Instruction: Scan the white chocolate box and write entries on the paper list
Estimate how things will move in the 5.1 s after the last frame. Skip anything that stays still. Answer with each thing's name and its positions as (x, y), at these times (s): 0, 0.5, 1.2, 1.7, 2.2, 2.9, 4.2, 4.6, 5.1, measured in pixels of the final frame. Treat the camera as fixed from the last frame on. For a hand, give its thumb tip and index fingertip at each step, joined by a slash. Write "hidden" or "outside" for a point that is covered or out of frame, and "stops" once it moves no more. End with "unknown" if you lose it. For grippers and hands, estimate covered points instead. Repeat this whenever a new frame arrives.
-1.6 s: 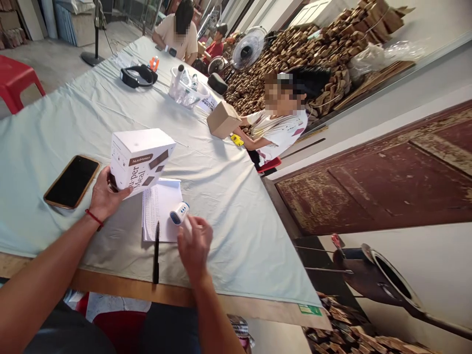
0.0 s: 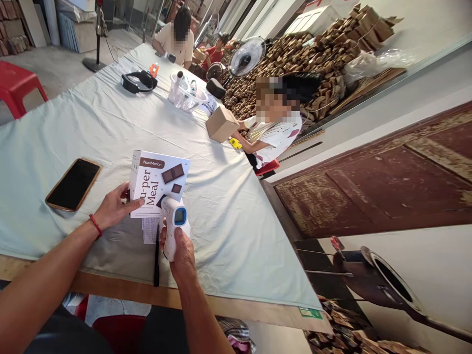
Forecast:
white chocolate Super Meal box: (159, 184) (148, 176) (137, 163) (143, 166) stops
black pen: (156, 256) (156, 256) (156, 256) (156, 256) (186, 235) (195, 253) stops
white and blue handheld scanner: (173, 224) (201, 229) (193, 226) (195, 230) stops
left hand: (146, 201)/(142, 191) (142, 195)/(131, 183) (133, 192)/(119, 172) (132, 198)/(127, 178) (151, 239)/(155, 240) (148, 243)/(153, 244) stops
right hand: (178, 226)/(164, 234) (204, 233)/(190, 235) (190, 232)/(195, 226) (159, 245)/(162, 248) (184, 241)/(186, 223) (170, 240)/(167, 242) (167, 243)/(167, 247) stops

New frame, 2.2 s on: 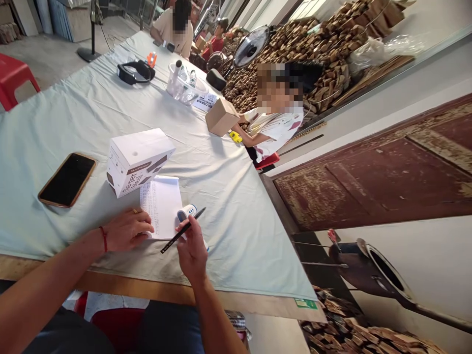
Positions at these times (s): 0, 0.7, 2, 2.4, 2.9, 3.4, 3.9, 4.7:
white chocolate Super Meal box: (139, 161) (139, 161) (139, 161) (139, 161) (139, 161) (139, 161) (139, 161) (124, 159)
black pen: (183, 230) (192, 248) (185, 247) (186, 248) (189, 247) (193, 250) (180, 253) (148, 236)
left hand: (147, 235)/(152, 236) (145, 239)/(150, 240) (145, 239)/(150, 240) (145, 238)/(149, 240) (145, 239)/(149, 241) (146, 238)/(148, 241) (146, 211)/(139, 209) (126, 187)/(108, 169)
right hand: (181, 236)/(183, 219) (167, 235)/(164, 238) (164, 238)/(164, 243) (165, 239)/(165, 243) (167, 238)/(167, 242) (169, 236)/(169, 241) (173, 230)/(170, 222) (157, 225)/(146, 213)

